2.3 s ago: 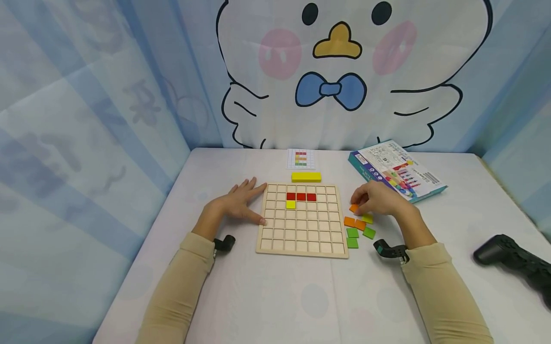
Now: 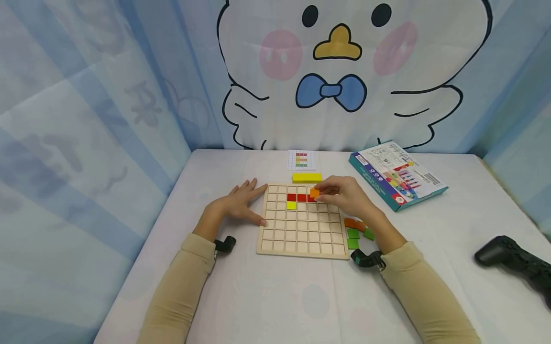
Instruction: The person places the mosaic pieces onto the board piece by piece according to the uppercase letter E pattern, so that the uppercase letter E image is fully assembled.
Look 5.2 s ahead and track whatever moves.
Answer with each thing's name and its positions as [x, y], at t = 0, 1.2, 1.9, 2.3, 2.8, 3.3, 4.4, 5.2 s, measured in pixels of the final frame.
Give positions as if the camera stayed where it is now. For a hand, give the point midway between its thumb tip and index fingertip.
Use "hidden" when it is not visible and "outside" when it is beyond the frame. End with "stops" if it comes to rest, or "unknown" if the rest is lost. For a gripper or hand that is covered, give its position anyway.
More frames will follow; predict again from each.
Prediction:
orange square tile: [314, 193] [296, 204] [291, 214] stops
right hand: [316, 193] [297, 205] [292, 214] [291, 214] [292, 215] [296, 206] [342, 198] [347, 218]

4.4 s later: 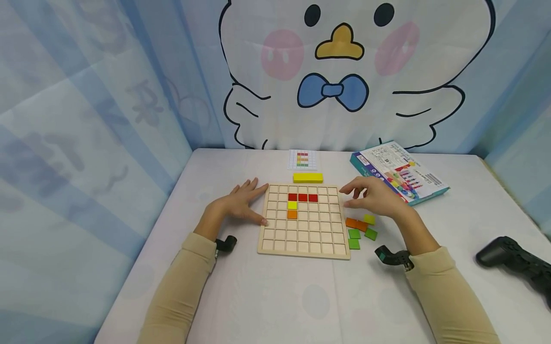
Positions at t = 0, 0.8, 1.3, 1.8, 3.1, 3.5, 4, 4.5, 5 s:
orange square tile: [350, 223] [350, 223] [349, 222] [349, 221] [336, 191] [326, 193] [317, 191] [308, 202] [304, 211]
right hand: [343, 198] [348, 218] [349, 221] [348, 221] [338, 188] [329, 192] [320, 193] [310, 202] [305, 212]

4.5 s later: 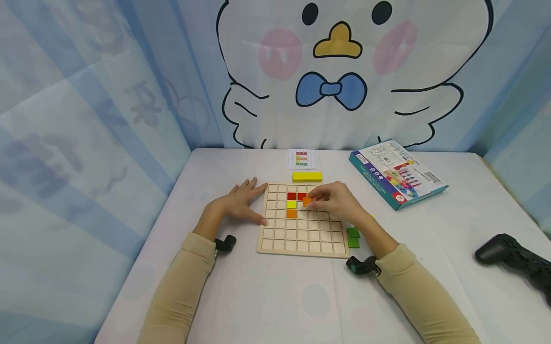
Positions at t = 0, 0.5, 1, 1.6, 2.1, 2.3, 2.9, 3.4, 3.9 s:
orange square tile: [307, 202] [303, 210] [302, 213] stops
right hand: [309, 201] [304, 211] [304, 214] [303, 215] [304, 213] [308, 205] [328, 200] [340, 202] [355, 216]

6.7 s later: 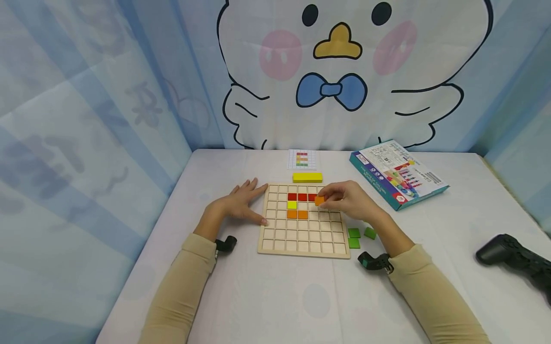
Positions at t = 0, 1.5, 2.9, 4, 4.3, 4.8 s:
orange square tile: [319, 201] [313, 214] stops
right hand: [320, 201] [313, 214] [335, 201] [365, 216] stops

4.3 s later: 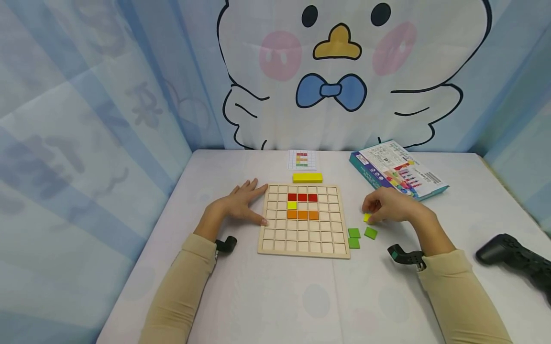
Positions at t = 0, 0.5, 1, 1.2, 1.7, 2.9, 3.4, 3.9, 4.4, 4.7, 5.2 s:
yellow square tile: [367, 218] [366, 217] [365, 213] [361, 207] [353, 200] [326, 203] [314, 208] [298, 216] [294, 221] stops
right hand: [365, 218] [365, 218] [363, 214] [360, 207] [352, 199] [328, 204] [316, 210] [300, 217] [296, 222] stops

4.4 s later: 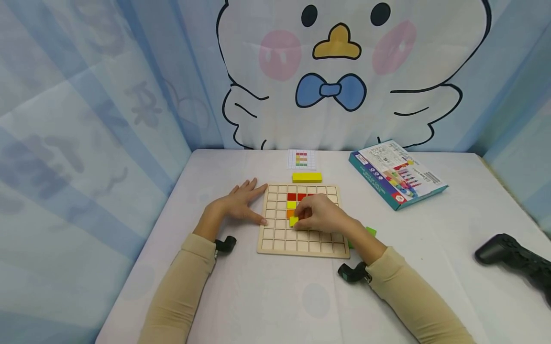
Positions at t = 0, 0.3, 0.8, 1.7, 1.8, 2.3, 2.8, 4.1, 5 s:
green square tile: [353, 233] [353, 233] [353, 233] [353, 233] [353, 233] [353, 233] [353, 233] [353, 233] [352, 218]
right hand: [295, 222] [294, 225] [293, 225] [300, 212] [304, 209] [325, 201] [345, 214] [354, 232] [353, 219]

